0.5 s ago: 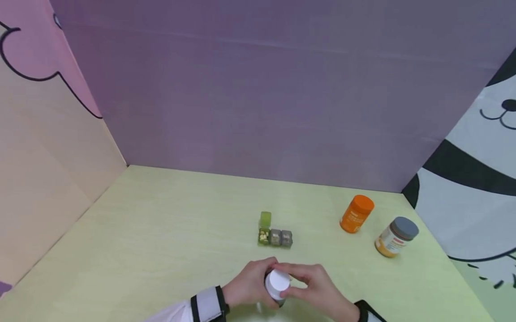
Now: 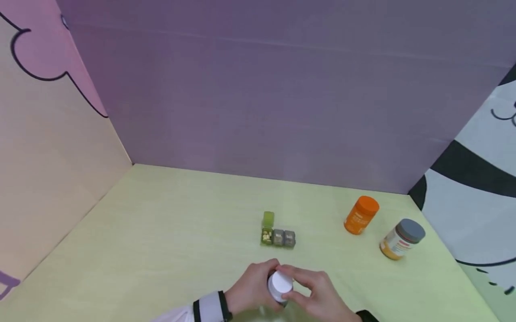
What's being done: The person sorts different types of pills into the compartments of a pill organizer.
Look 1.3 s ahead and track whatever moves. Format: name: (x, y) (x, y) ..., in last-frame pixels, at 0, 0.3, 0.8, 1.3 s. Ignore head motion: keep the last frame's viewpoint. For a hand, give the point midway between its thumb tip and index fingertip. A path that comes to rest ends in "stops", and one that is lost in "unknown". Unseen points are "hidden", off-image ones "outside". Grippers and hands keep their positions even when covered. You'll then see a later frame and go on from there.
dark pill bottle with white cap: (279, 289) (279, 293) (279, 293) (293, 283)
left hand: (286, 295) (277, 281) (264, 225) (267, 224)
right hand: (280, 281) (281, 284) (281, 284) (296, 274)

